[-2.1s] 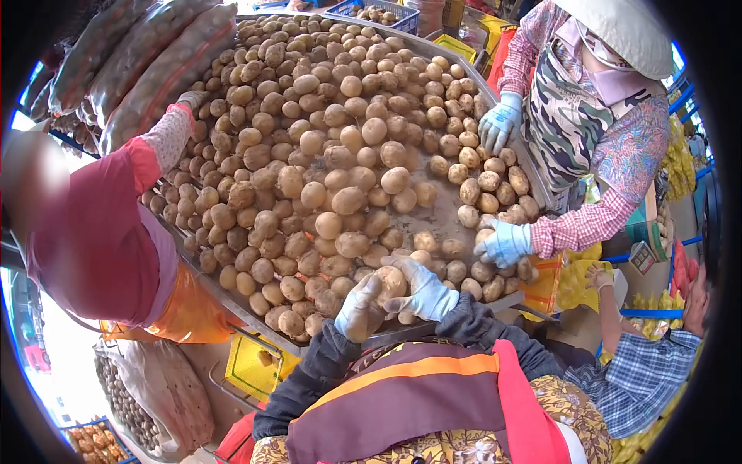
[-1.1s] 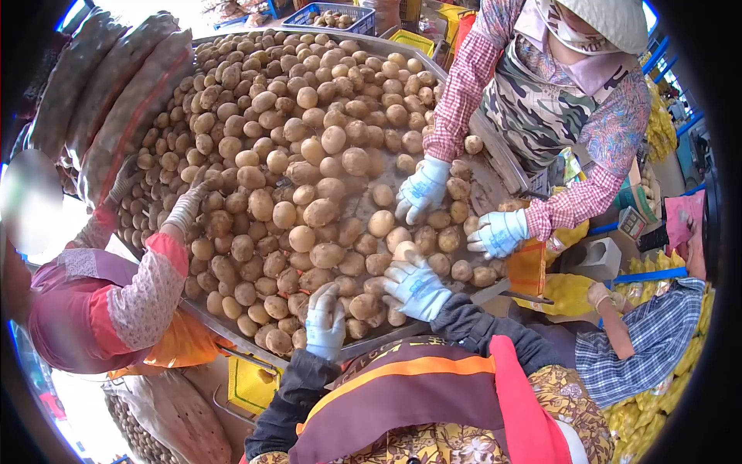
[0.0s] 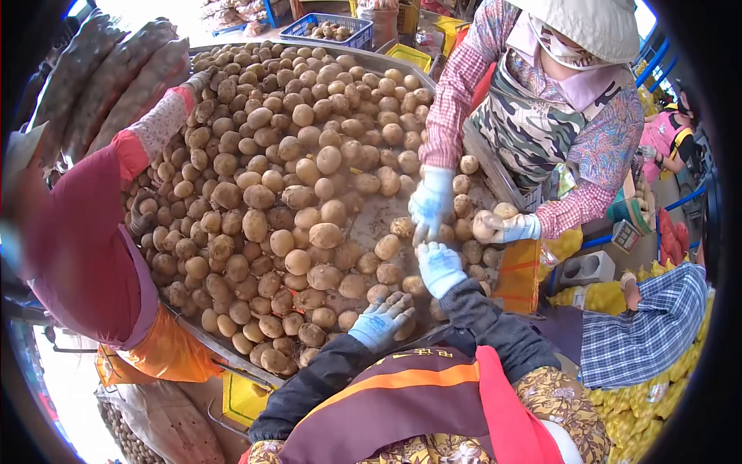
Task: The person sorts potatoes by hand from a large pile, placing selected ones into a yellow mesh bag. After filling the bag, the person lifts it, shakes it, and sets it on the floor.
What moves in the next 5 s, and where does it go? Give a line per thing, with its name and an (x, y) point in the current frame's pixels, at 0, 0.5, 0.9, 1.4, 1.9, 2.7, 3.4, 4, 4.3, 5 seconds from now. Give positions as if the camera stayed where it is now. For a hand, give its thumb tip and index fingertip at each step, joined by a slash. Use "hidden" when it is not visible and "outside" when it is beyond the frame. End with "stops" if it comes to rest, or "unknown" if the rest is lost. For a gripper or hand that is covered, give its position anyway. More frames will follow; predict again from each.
small pale potato: hidden hidden hidden hidden (343, 307) (310, 321) (246, 366) (253, 374) (249, 424) hidden
left hand: (398, 331)/(413, 310) (394, 325)/(406, 304) (394, 321)/(407, 301) (359, 291)/(348, 267) (333, 284)/(334, 267) (269, 302)/(295, 284) (260, 371)/(252, 350) (257, 388)/(251, 356) (221, 418)/(228, 402) (215, 413)/(192, 409)
right hand: (421, 256)/(423, 251) (407, 262)/(409, 253) (399, 226)/(401, 213) (412, 234)/(417, 218) (380, 233)/(381, 222) (380, 243)/(380, 220) (225, 374)/(226, 361) (254, 325)/(248, 314) (289, 312)/(270, 302) (266, 352)/(251, 334)

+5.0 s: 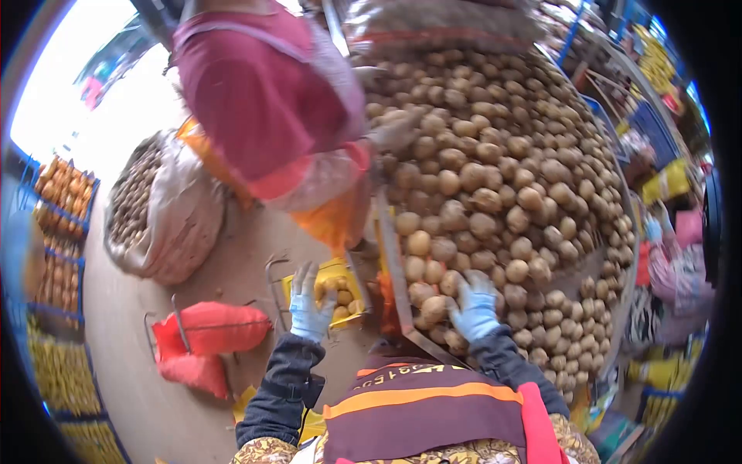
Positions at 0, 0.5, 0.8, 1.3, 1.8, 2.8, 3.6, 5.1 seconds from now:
left hand: (332, 291)/(315, 265) (475, 335)/(504, 320) (489, 338)/(514, 317) (480, 328)/(501, 290) (499, 357)/(519, 339) (470, 344)/(503, 328) (455, 343)/(485, 312) unknown
right hand: (450, 300)/(458, 278) (509, 355)/(516, 339) (493, 375)/(506, 350) (526, 272)/(538, 257) (554, 358)/(563, 352) (536, 361)/(551, 348) (517, 341)/(523, 327) (525, 394)/(543, 387)

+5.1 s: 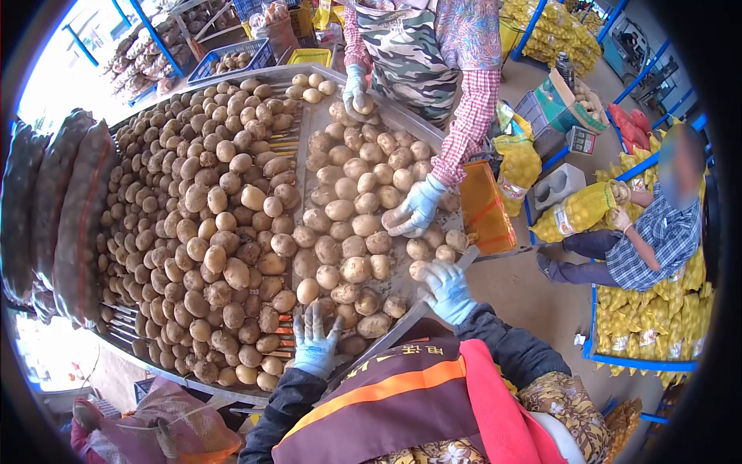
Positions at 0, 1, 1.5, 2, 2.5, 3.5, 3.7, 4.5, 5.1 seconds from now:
oval brown potato: (420, 270) (420, 270) (420, 270) (420, 270) (417, 262) (413, 226) hidden hidden hidden
right hand: (418, 298)/(418, 275) (414, 285)/(422, 263) (412, 284)/(422, 262) (412, 285)/(421, 261) (408, 275)/(420, 254) (412, 221)/(412, 201) (347, 203)/(347, 177) (458, 241)/(460, 221) (405, 274)/(402, 265)

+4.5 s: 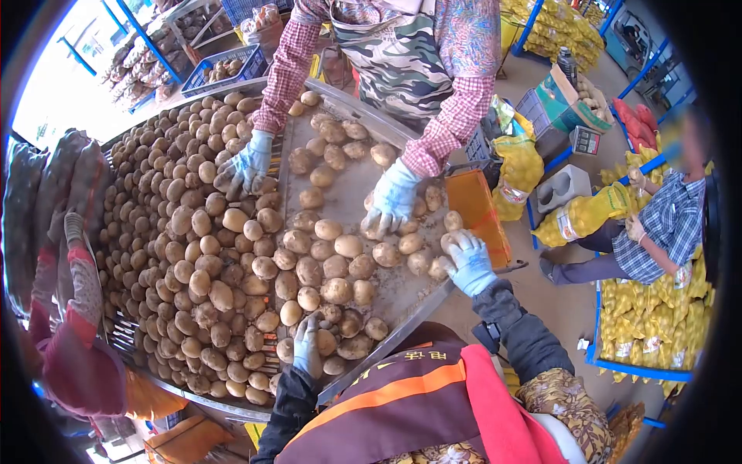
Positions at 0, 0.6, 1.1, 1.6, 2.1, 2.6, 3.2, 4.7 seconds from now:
large blemished potato: hidden hidden hidden hidden hidden (309, 338) (294, 341) (264, 376)
left hand: (311, 319)/(321, 314) (298, 358)/(284, 339) (328, 372)/(311, 338) (327, 364)/(314, 333) (312, 369)/(296, 343) (269, 361)/(253, 345) (285, 372)/(263, 357) (238, 359)/(265, 348)
right hand: (441, 265)/(444, 242) (385, 299)/(382, 289) (344, 314)/(335, 284) (386, 284)/(385, 268) (385, 276)/(378, 250) (352, 283)/(345, 267) (303, 352)/(285, 328) (265, 343)/(262, 327)

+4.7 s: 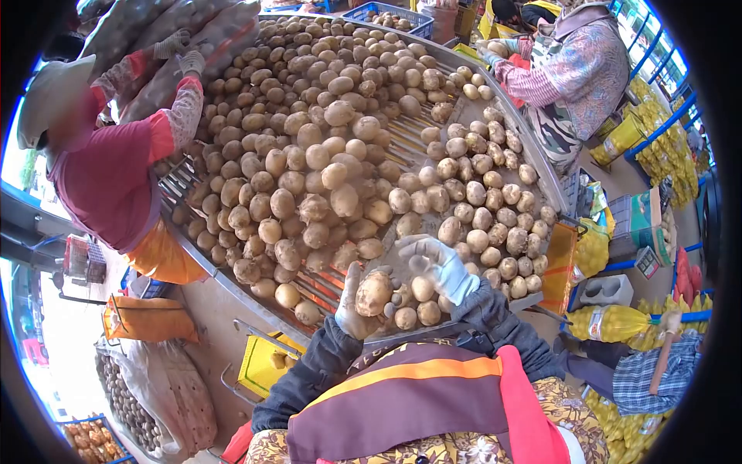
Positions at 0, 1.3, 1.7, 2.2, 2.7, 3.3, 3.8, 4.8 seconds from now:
large blemished potato: (373, 293) (393, 284) (392, 286) (390, 286) (254, 365) hidden hidden hidden
left hand: (349, 264)/(387, 268) (372, 266)/(407, 267) (368, 266)/(412, 275) (369, 266)/(397, 269) (244, 349)/(252, 350) (286, 273)/(251, 236) (355, 290)/(355, 261) (454, 321)/(471, 303)
right hand: (407, 260)/(404, 245) (380, 298)/(383, 262) (414, 240)/(396, 258) (404, 244)/(397, 245) (355, 239)/(350, 220) (287, 220)/(280, 189) (399, 264)/(383, 235) (389, 229)/(387, 209)

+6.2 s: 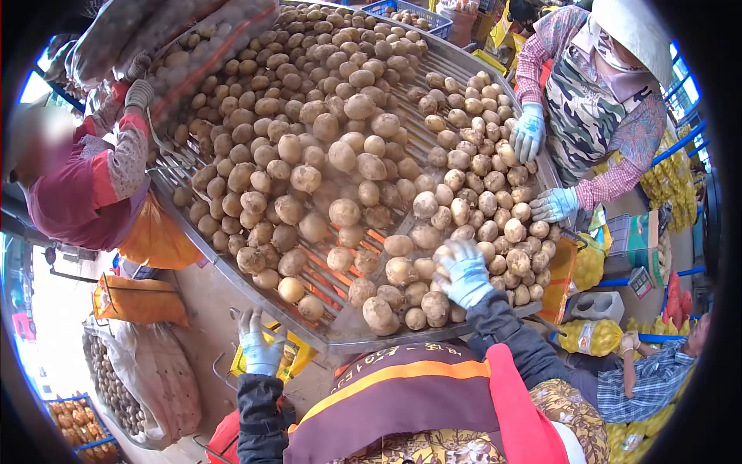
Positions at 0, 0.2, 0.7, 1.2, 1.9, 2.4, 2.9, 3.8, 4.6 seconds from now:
large muddy potato: (380, 316) (380, 316) (388, 297) (393, 281) (393, 295) (386, 281) (385, 281) (387, 293) (398, 284)
left hand: (284, 333)/(259, 311) (352, 328)/(338, 294) (393, 298)/(383, 260) (409, 303)/(393, 258) (368, 270)/(409, 292) (360, 263)/(401, 275) (360, 260)/(403, 275) (359, 268)/(401, 279) (411, 304)/(401, 263)
right hand: (438, 277)/(441, 258) (429, 270)/(429, 249) (398, 256)/(400, 250) (403, 276)/(405, 266) (407, 277)/(404, 269) (411, 277)/(412, 266) (405, 284)/(406, 270) (393, 278)/(390, 264) (405, 287)/(393, 264)

